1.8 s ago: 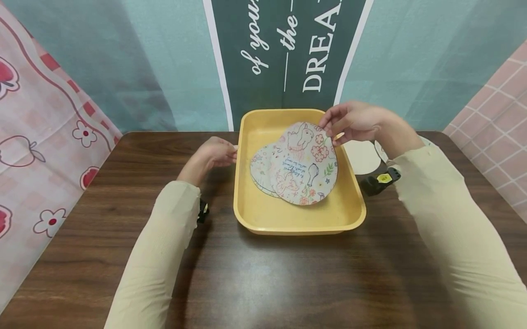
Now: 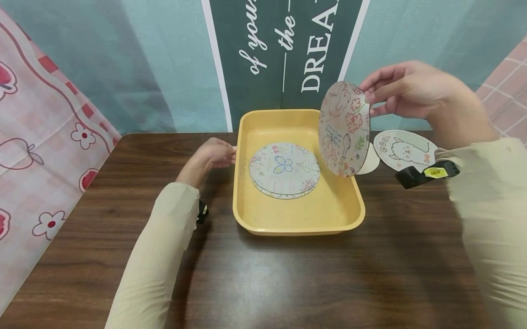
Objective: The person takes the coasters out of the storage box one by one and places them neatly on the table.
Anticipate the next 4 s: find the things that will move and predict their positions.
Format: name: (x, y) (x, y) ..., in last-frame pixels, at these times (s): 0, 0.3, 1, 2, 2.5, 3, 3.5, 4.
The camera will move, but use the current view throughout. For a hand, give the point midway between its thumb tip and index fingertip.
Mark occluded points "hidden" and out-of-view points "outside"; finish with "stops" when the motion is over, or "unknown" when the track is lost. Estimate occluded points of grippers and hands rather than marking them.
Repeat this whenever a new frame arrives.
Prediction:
floral coaster with blue lettering: (344, 129) (354, 122) (385, 118) (385, 146) (378, 157) (379, 168) (378, 177) (375, 181)
right hand: (371, 92) (388, 81) (426, 76) (425, 109) (416, 124) (415, 138) (412, 148) (408, 156)

